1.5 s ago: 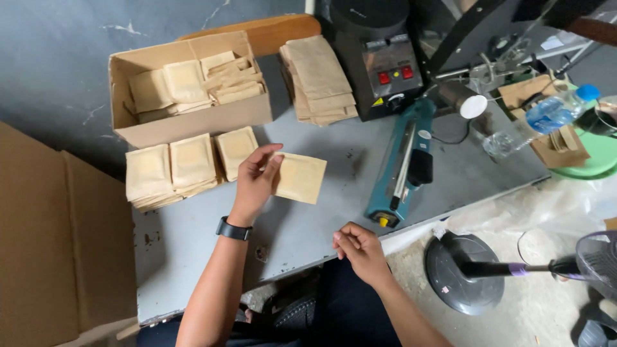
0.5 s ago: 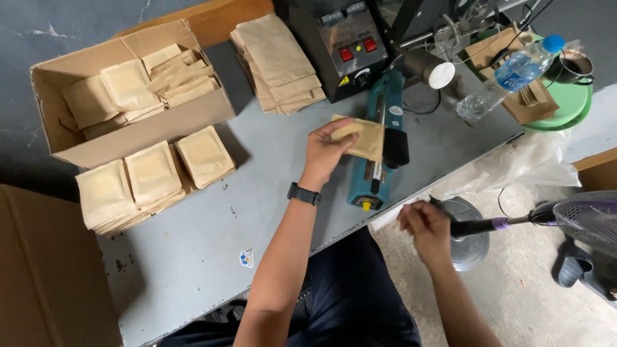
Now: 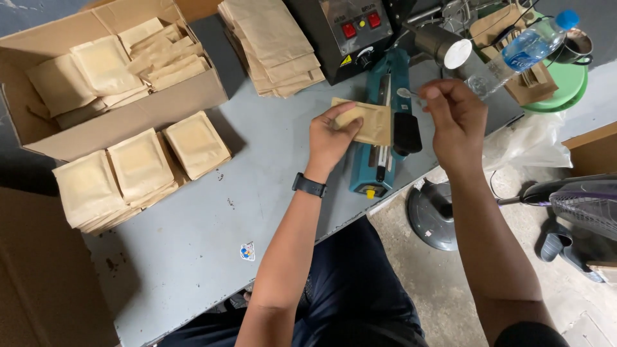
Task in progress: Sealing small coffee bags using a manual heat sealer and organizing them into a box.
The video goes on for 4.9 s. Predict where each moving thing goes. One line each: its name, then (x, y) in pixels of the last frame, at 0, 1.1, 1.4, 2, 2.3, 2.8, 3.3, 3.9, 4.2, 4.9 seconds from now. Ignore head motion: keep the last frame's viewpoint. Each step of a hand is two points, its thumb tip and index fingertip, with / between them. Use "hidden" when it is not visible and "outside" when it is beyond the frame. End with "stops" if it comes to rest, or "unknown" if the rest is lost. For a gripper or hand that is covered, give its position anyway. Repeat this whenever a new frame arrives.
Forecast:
left hand: (360, 118)/(352, 102) (358, 120)/(354, 104) (357, 122)/(353, 105) (349, 122)/(339, 110) (349, 123)/(340, 112) (348, 123)/(341, 114) (348, 123)/(340, 115) (348, 121)/(341, 113) (349, 122)/(339, 114) (341, 122)/(344, 116)
right hand: (431, 86)/(424, 92) (369, 131)/(395, 94) (375, 132)/(396, 94) (376, 133)/(399, 94) (376, 133)/(398, 95) (376, 134)/(398, 95) (376, 132)/(398, 94) (377, 131)/(399, 93) (378, 131)/(399, 93) (397, 91)/(406, 80)

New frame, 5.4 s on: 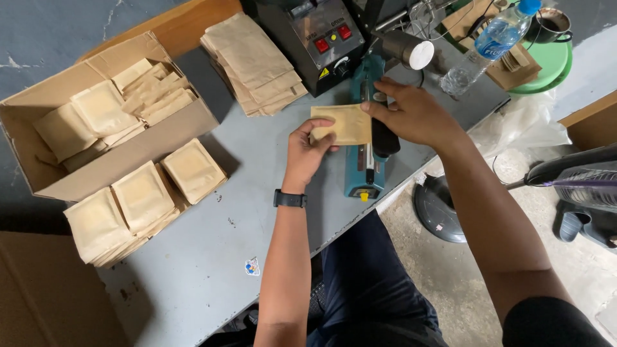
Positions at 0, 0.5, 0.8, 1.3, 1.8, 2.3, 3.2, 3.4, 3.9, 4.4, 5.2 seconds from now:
right hand: (366, 104)/(375, 83) (365, 110)/(376, 86) (354, 104)/(378, 83) (355, 126)/(375, 95) (364, 131)/(374, 99) (354, 135)/(375, 97) stops

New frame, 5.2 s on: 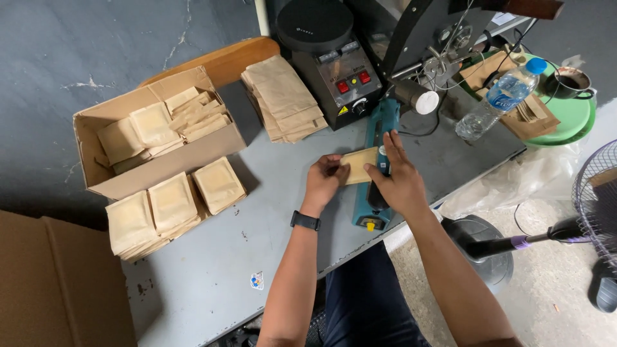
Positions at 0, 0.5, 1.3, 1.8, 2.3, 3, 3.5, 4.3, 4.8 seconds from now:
small kraft coffee bag: (360, 166) (346, 157) (263, 170) (250, 147) (255, 150) (256, 153) (254, 155) (254, 154) (245, 161)
left hand: (348, 165)/(342, 158) (322, 153)/(316, 144) (224, 169)/(215, 157) (245, 194)/(233, 179) (230, 184)/(227, 185) (221, 182)/(221, 181) (232, 187)/(232, 187) (223, 188)/(225, 185) (229, 193)/(231, 186)
right hand: (367, 167)/(386, 135) (370, 150)/(390, 125) (274, 173)/(274, 165) (261, 150)/(261, 144) (264, 152)/(265, 149) (267, 156)/(266, 152) (266, 156)/(265, 152) (263, 154)/(263, 158) (256, 159)/(251, 163)

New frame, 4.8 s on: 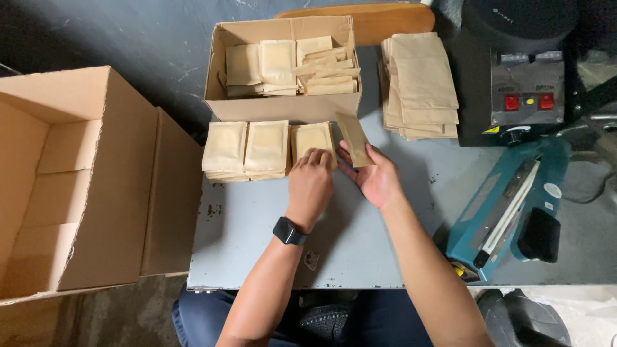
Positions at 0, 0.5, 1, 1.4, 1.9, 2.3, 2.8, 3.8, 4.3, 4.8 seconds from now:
small kraft coffee bag: (354, 140) (347, 143) (345, 143) (352, 135) (345, 134) (345, 135) (341, 141) (356, 182) (347, 148) (362, 138)
left hand: (322, 164)/(328, 158) (325, 167)/(331, 163) (335, 173)/(328, 157) (339, 173)/(327, 146) (342, 162)/(333, 175) (336, 160)/(332, 167) (335, 162)/(327, 152) (330, 151)/(337, 163) (334, 156)/(325, 145) (320, 158)/(320, 146)
right hand: (366, 143)/(359, 144) (358, 144)/(353, 148) (358, 144)/(353, 147) (365, 144)/(362, 140) (364, 147)/(360, 150) (362, 151)/(359, 150) (360, 148)/(358, 152) (368, 148)/(368, 154) (360, 151)/(361, 145) (373, 144)/(373, 138)

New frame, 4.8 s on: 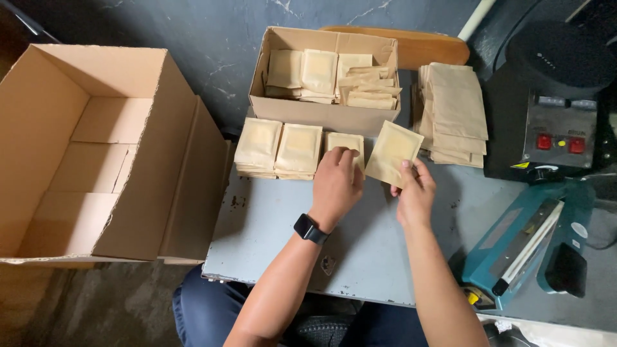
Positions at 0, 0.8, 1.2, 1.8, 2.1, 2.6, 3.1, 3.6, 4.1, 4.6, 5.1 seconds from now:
small kraft coffee bag: (393, 154) (381, 152) (368, 155) (348, 149) (345, 153) (344, 154) (345, 154) (347, 150) stops
left hand: (354, 166)/(356, 155) (356, 159)/(351, 144) (324, 143)/(326, 133) (340, 159)/(346, 152) (344, 161)/(348, 155) (345, 177)/(346, 160) (367, 180)/(349, 162) (359, 173)/(349, 163) (358, 170)/(348, 165) (364, 172)/(349, 163) (363, 174)/(349, 165)
right hand: (404, 161)/(404, 156) (390, 162)/(390, 158) (386, 161)/(389, 152) (377, 145)/(370, 143) (371, 157)/(371, 156) (367, 161)/(365, 160) (367, 159)/(362, 157) (368, 161)/(363, 156) (368, 167)/(363, 161) (370, 164)/(363, 157) (367, 170)/(363, 159)

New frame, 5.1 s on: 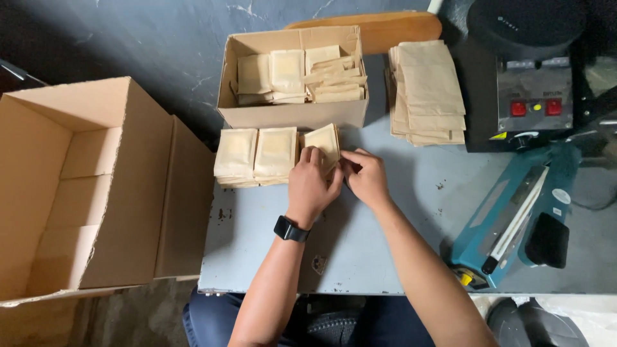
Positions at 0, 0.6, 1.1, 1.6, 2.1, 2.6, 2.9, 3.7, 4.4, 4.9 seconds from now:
small kraft coffee bag: hidden hidden hidden hidden hidden (335, 63) (329, 38) (331, 163) (334, 166) (329, 162)
left hand: (338, 168)/(324, 161) (343, 166)/(328, 160) (343, 168)/(331, 160) (345, 166)/(328, 155) (314, 70)/(310, 58) (329, 69)/(329, 60) (309, 36)/(303, 38) (309, 154)/(314, 162) (328, 155)/(325, 160) (304, 155)/(313, 163)
right hand: (345, 162)/(339, 153) (345, 162)/(343, 152) (346, 163)/(341, 139) (351, 159)/(342, 139) (354, 151)/(353, 134) (350, 149)/(353, 134) (352, 148)/(353, 134) (365, 141)/(358, 165) (371, 139)/(363, 159) (372, 141)/(365, 162)

